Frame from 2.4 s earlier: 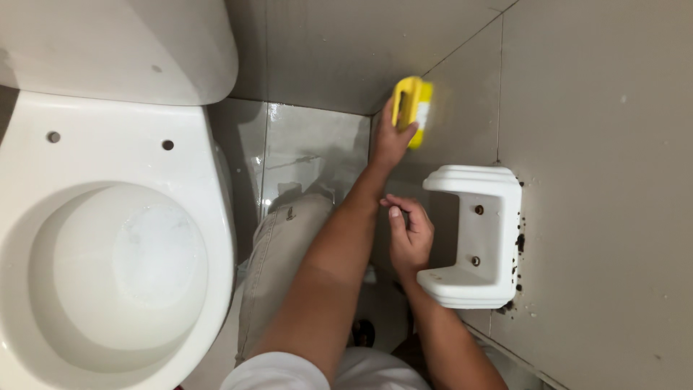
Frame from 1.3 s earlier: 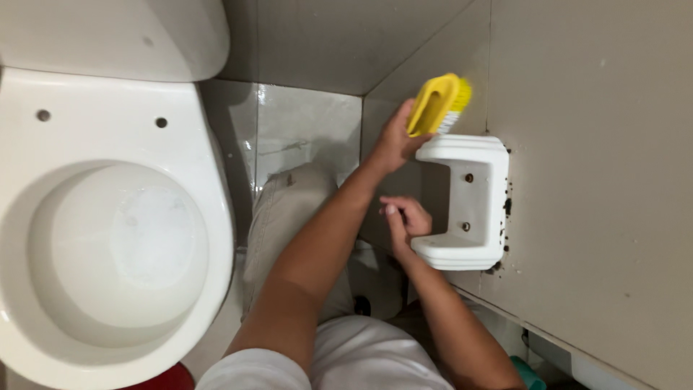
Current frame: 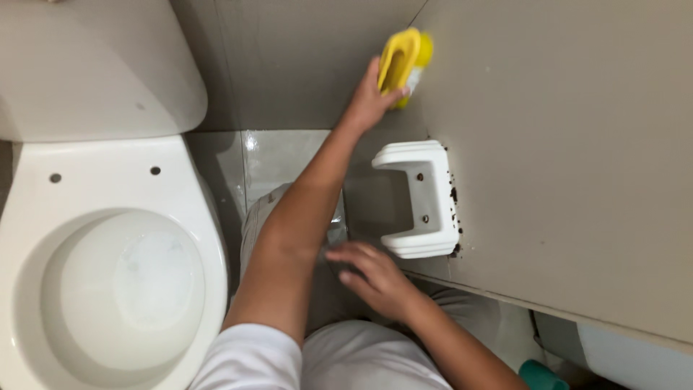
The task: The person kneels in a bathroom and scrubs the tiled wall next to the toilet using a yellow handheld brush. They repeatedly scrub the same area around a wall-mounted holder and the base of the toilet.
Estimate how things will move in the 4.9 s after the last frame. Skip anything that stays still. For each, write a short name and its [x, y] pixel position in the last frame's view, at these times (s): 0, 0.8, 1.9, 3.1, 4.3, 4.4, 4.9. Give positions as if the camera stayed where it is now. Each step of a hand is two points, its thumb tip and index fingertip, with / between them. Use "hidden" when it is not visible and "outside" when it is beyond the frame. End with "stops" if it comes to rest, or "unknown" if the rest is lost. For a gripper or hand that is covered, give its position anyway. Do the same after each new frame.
yellow scrub brush: [404, 67] [407, 89] [409, 49] [433, 9] [466, 45] [459, 55] [451, 2]
left hand: [408, 90]/[393, 58] [408, 112]/[397, 80] [412, 71]/[397, 46] [451, 7]/outside [489, 50]/[416, 35] [490, 54]/[415, 47] [467, 10]/outside
right hand: [344, 277]/[332, 256] [409, 245]/[399, 231] [370, 186]/[375, 159] [422, 111]/[421, 89] [395, 182]/[396, 179] [400, 182]/[398, 178] [399, 174]/[399, 172]

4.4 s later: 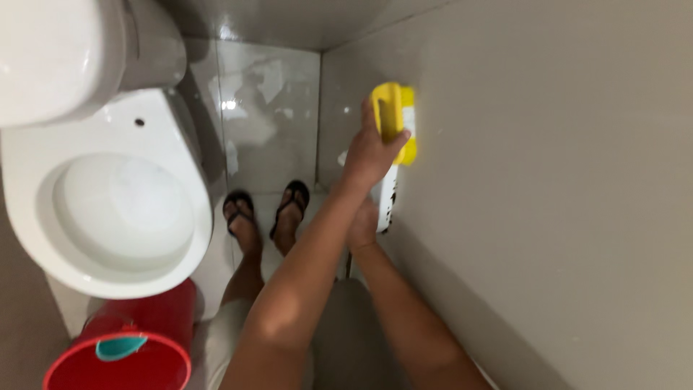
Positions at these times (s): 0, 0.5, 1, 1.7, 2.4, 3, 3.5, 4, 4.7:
yellow scrub brush: [393, 121] [399, 63] [397, 69] [399, 61] [399, 97] [404, 102] [406, 93] [383, 93] [413, 55]
left hand: [411, 135]/[364, 98] [409, 78]/[369, 34] [402, 87]/[368, 39] [408, 82]/[368, 37] [411, 114]/[370, 74] [415, 121]/[373, 79] [415, 116]/[372, 71] [398, 96]/[353, 70] [421, 76]/[378, 23]
right hand: [343, 197]/[343, 191] [339, 203]/[341, 198] [371, 192]/[372, 174] [393, 211]/[391, 197] [384, 220]/[378, 207] [384, 228]/[377, 217] [381, 232]/[374, 222] stops

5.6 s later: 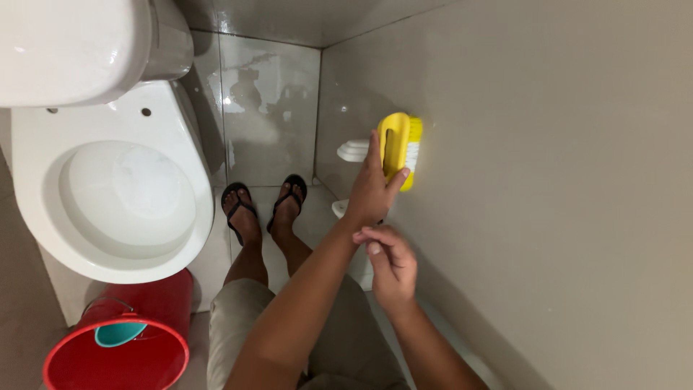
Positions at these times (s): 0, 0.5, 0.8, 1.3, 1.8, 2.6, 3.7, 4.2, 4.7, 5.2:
yellow scrub brush: [400, 149] [408, 119] [409, 163] [397, 170] [394, 166] [390, 200] [378, 232] [374, 202] [379, 204] [390, 223]
left hand: [406, 169]/[371, 133] [415, 137]/[376, 98] [416, 187]/[381, 142] [403, 191]/[369, 152] [401, 184]/[367, 148] [393, 219]/[365, 188] [386, 253]/[355, 216] [384, 221]/[352, 186] [388, 220]/[355, 186] [399, 246]/[363, 206]
right hand: [373, 245]/[366, 232] [372, 249]/[365, 238] [371, 250]/[365, 238] [355, 257]/[348, 247] [344, 263]/[335, 253] [342, 271]/[333, 259] [338, 288]/[327, 279] [330, 306]/[319, 296] [330, 308]/[318, 300] [335, 307]/[325, 298]

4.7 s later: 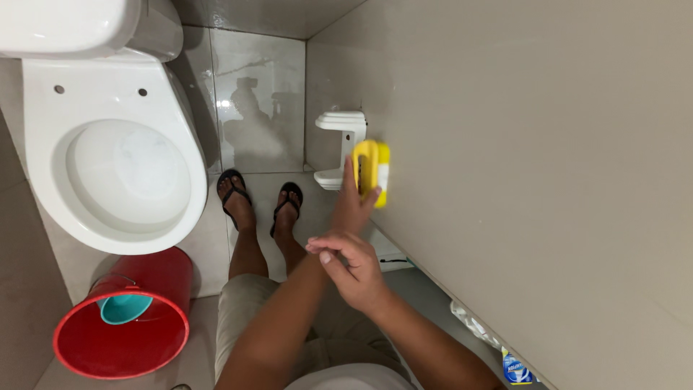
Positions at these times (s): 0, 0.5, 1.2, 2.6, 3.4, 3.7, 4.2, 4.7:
yellow scrub brush: [371, 172] [382, 189] [388, 218] [393, 177] [380, 108] [373, 99] [398, 94] [428, 23]
left hand: [380, 187]/[349, 157] [390, 210]/[356, 174] [396, 243]/[368, 205] [402, 199]/[366, 160] [392, 127]/[354, 90] [386, 110]/[347, 74] [406, 117]/[365, 74] [439, 51]/[390, 0]
right hand: [324, 251]/[314, 244] [329, 250]/[319, 242] [319, 260]/[309, 249] [325, 246]/[313, 235] [341, 215]/[329, 200] [340, 215]/[328, 201] [346, 209]/[333, 197] [372, 171]/[360, 153]

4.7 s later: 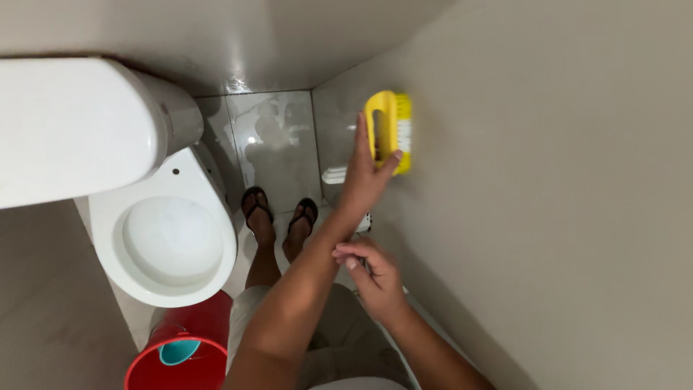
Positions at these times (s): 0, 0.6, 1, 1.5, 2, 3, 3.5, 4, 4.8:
yellow scrub brush: [388, 132] [366, 118] [381, 110] [373, 83] [367, 85] [410, 80] [375, 102] [405, 87] [386, 114]
left hand: [397, 154]/[358, 116] [379, 131]/[340, 103] [390, 129]/[351, 91] [382, 92]/[345, 67] [377, 93]/[340, 72] [419, 110]/[374, 60] [388, 122]/[349, 86] [409, 118]/[368, 69] [395, 137]/[357, 100]
right hand: [351, 260]/[341, 250] [355, 256]/[346, 245] [358, 249]/[348, 240] [361, 250]/[351, 241] [359, 249]/[350, 239] [356, 253]/[345, 244] [356, 253]/[345, 244] [356, 255]/[344, 245] [358, 265]/[346, 257]

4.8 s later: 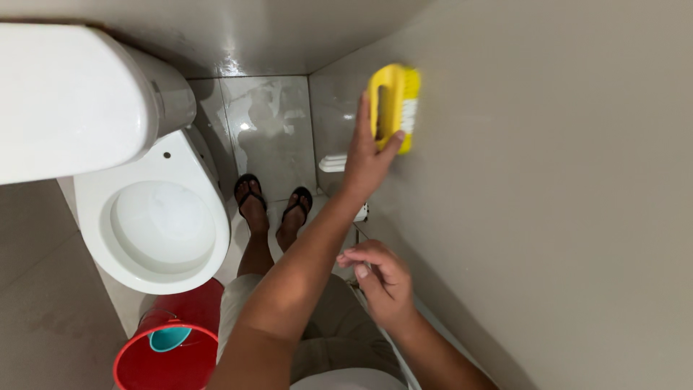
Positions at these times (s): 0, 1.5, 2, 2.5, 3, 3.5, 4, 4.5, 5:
yellow scrub brush: [393, 108] [371, 216] [378, 239] [386, 260] [380, 247] [376, 222] [395, 186] [353, 102] [365, 107]
left hand: [402, 133]/[363, 93] [377, 237]/[347, 202] [388, 259]/[369, 237] [397, 289]/[379, 264] [391, 267]/[370, 246] [388, 237]/[366, 213] [406, 211]/[386, 186] [367, 103]/[351, 107] [376, 122]/[360, 115]
right hand: [362, 264]/[350, 256] [312, 330]/[300, 324] [307, 347]/[296, 339] [317, 354]/[305, 344] [321, 361]/[310, 351] [319, 371]/[307, 362] [346, 354]/[335, 339] [344, 353]/[331, 339] [342, 313]/[331, 300]

